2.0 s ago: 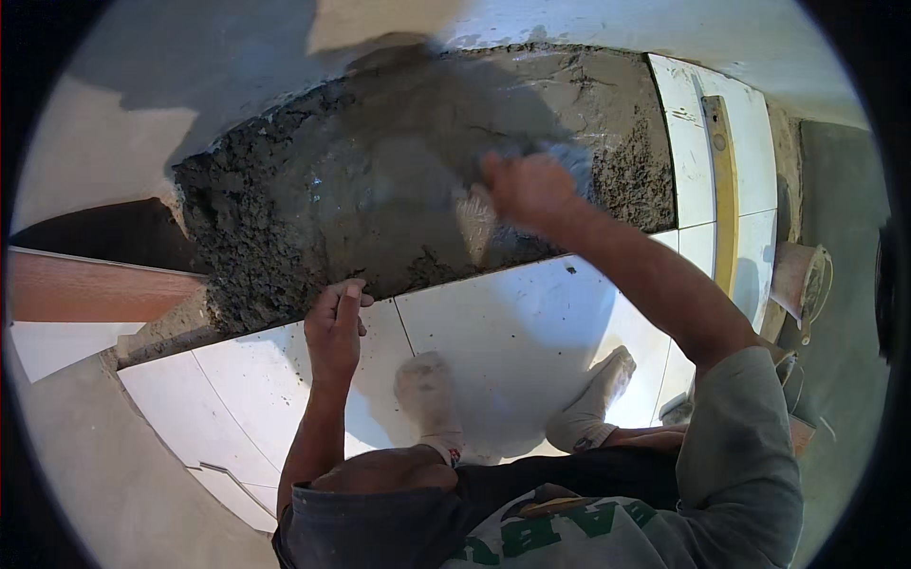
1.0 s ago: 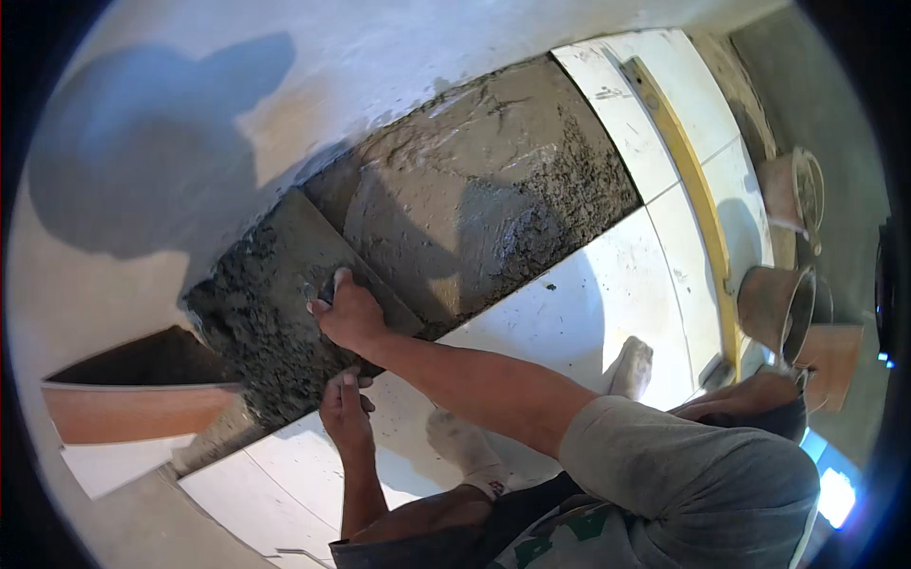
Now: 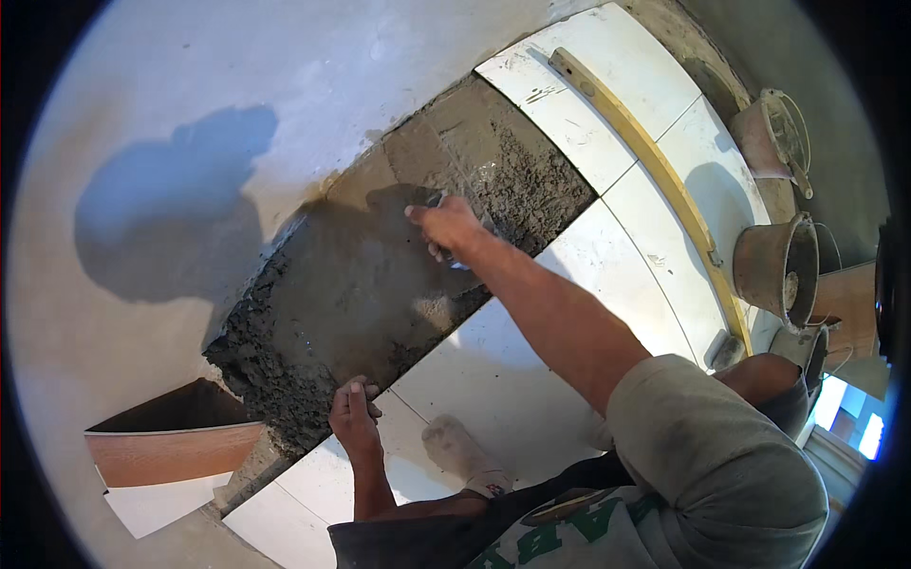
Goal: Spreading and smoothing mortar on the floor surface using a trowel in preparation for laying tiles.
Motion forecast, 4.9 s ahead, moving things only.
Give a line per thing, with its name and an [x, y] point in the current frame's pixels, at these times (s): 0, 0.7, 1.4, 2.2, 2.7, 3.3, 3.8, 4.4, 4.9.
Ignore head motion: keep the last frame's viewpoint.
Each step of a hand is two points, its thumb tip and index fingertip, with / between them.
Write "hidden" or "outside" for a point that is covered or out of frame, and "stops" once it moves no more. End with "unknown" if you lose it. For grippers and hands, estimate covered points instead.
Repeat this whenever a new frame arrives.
rectangular mortar trowel: [434, 206] [491, 157] [426, 223] [509, 147] [506, 145] [447, 195] [378, 261] [361, 293] [470, 189]
left hand: [354, 385]/[363, 379] [359, 389]/[368, 385] [368, 398]/[377, 394] [372, 403]/[378, 400] [370, 404]/[379, 401] [369, 402]/[378, 398] [364, 406]/[373, 401] [361, 406]/[371, 400] [372, 401]/[381, 396]
right hand: [408, 210]/[427, 237] [489, 153]/[512, 171] [432, 211]/[462, 209] [512, 133]/[540, 150] [508, 132]/[536, 149] [445, 183]/[479, 197] [372, 256]/[403, 253] [353, 302]/[367, 282] [465, 180]/[493, 182]

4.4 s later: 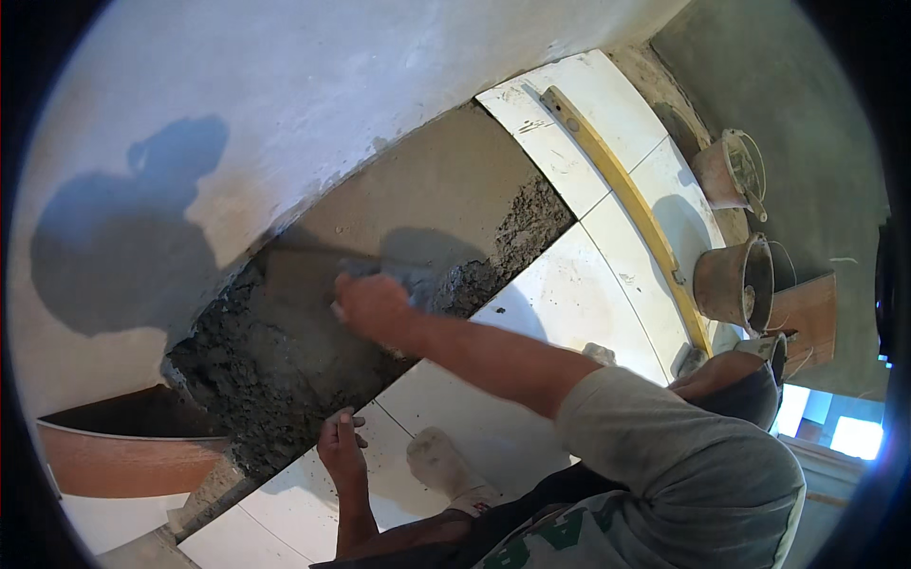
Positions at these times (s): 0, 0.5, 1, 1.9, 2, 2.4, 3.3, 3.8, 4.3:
rectangular mortar trowel: [349, 299] [465, 204] [349, 276] [494, 184] [484, 192] [417, 241] [479, 176] [488, 175] [497, 180]
left hand: [344, 417]/[353, 412] [356, 411]/[364, 407] [351, 408]/[360, 405] [377, 405]/[383, 403] unknown
right hand: [340, 307]/[355, 288] [462, 195]/[485, 200] [356, 280]/[381, 268] [494, 177]/[518, 205] [485, 185]/[509, 211] [414, 238]/[441, 244] [483, 165]/[497, 189] [492, 175]/[512, 188] [499, 175]/[520, 190]

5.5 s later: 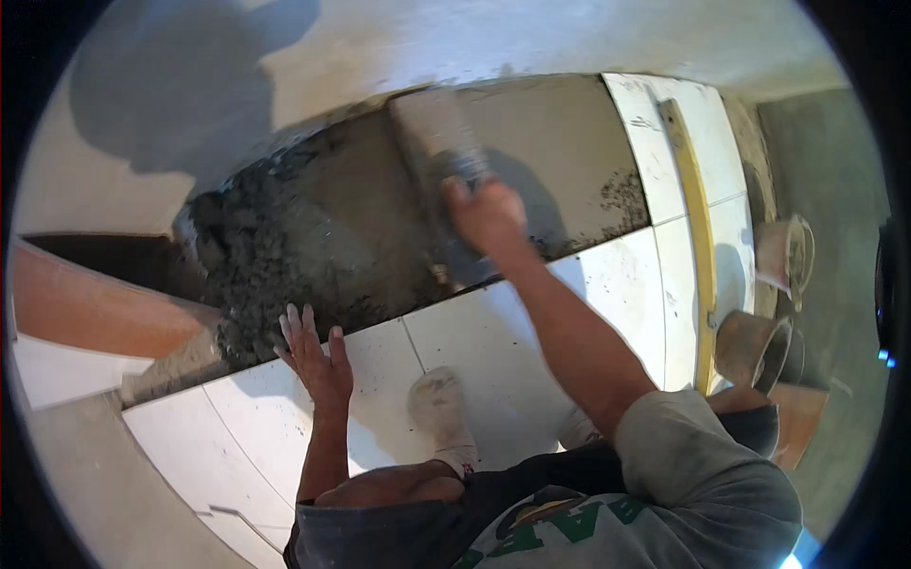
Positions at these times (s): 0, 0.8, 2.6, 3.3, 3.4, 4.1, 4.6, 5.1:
rectangular mortar trowel: [453, 182] [296, 265] [377, 212] [460, 212] [470, 229] [434, 155] [459, 247] [450, 234]
left hand: [340, 328]/[312, 307] [306, 345]/[275, 335] [282, 352]/[258, 347] stops
right hand: [451, 185]/[482, 195] [299, 248]/[319, 267] [380, 197]/[391, 228] [468, 202]/[489, 190] [482, 221]/[497, 202] [437, 146]/[464, 144] [474, 245]/[482, 221] [462, 227]/[480, 209]

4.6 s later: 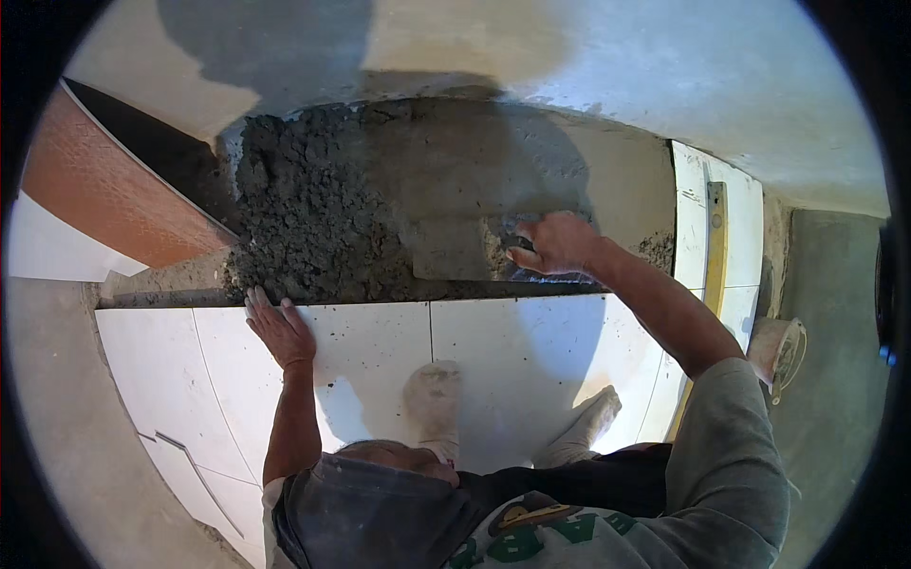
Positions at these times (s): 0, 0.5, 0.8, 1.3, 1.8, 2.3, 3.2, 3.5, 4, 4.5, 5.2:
rectangular mortar trowel: [501, 252] [496, 237] [488, 245] [487, 258] [489, 262] [533, 191] [384, 204] [376, 207] [375, 199] [414, 194] [538, 197]
right hand: [517, 255]/[529, 235] [512, 234]/[531, 223] [497, 251]/[513, 237] [497, 273]/[512, 257] [500, 276]/[516, 259] [547, 191]/[569, 182] [357, 208]/[373, 217] [334, 218]/[361, 217] [327, 212]/[333, 233] [380, 205]/[385, 221] [524, 199]/[522, 207]

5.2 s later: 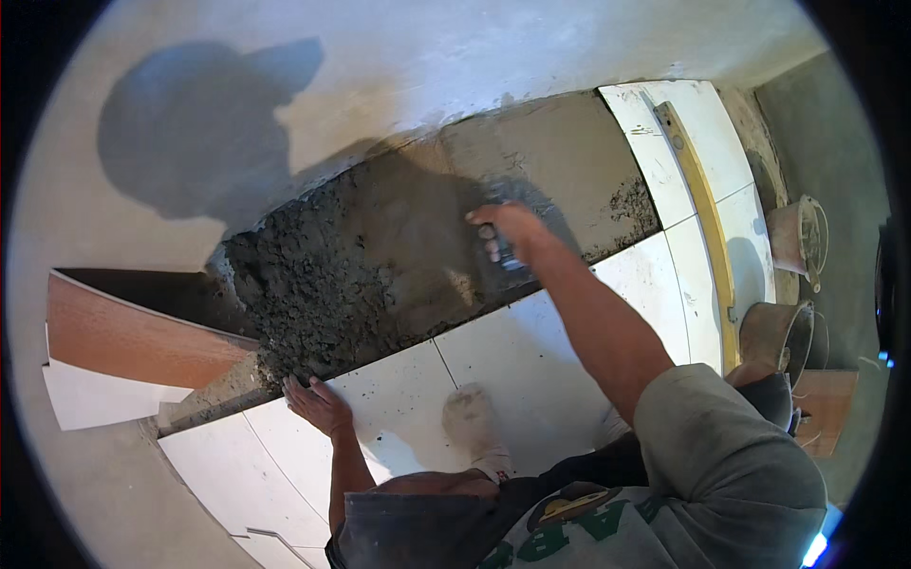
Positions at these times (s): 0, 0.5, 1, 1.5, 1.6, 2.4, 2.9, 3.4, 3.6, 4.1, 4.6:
rectangular mortar trowel: [490, 206] [395, 248] [518, 190] [584, 167] [590, 165] [567, 173] [608, 168] [608, 168] [610, 166] [584, 170] [611, 170]
left hand: [314, 376]/[291, 375] [314, 377]/[291, 374] [306, 377]/[283, 376] [348, 333]/[316, 326] stops
right hand: [477, 214]/[480, 222] [380, 272]/[390, 279] [500, 204]/[506, 216] [570, 174]/[584, 189] [579, 173]/[592, 187] [573, 177]/[585, 177] [616, 177]/[625, 179] [623, 174]/[627, 174] [623, 169]/[626, 170] [597, 177]/[602, 179] [625, 181]/[631, 182]

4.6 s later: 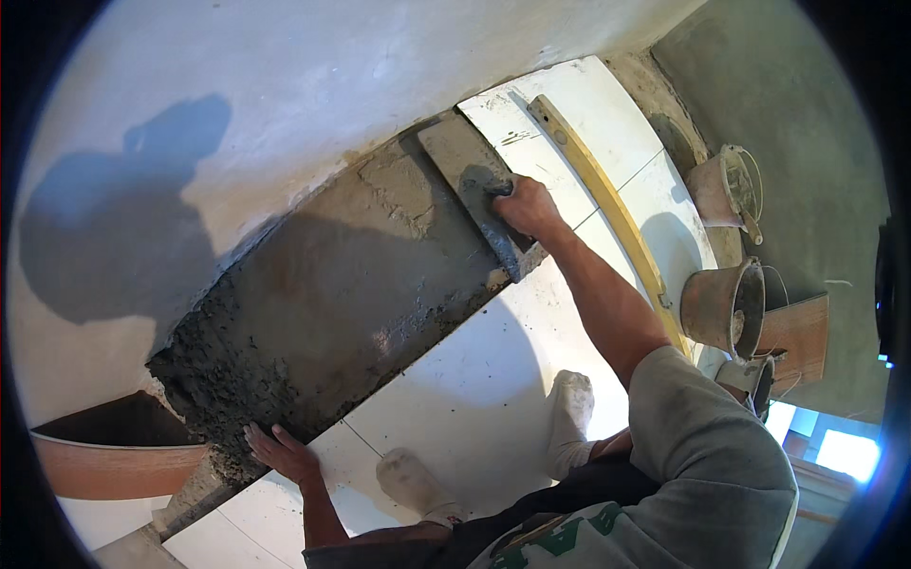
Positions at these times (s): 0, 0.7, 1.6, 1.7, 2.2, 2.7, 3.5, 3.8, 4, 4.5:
rectangular mortar trowel: [484, 193] [486, 188] [380, 258] [362, 263] [321, 332] [352, 351] [408, 318] [383, 270] [423, 220] [301, 321]
right hand: [500, 202]/[511, 199] [502, 190]/[509, 190] [390, 261]/[407, 249] [373, 273]/[387, 259] [341, 332]/[338, 314] [382, 347]/[364, 335] [434, 330]/[426, 299] [394, 277]/[407, 249] [431, 230]/[452, 201] [296, 330]/[310, 306]

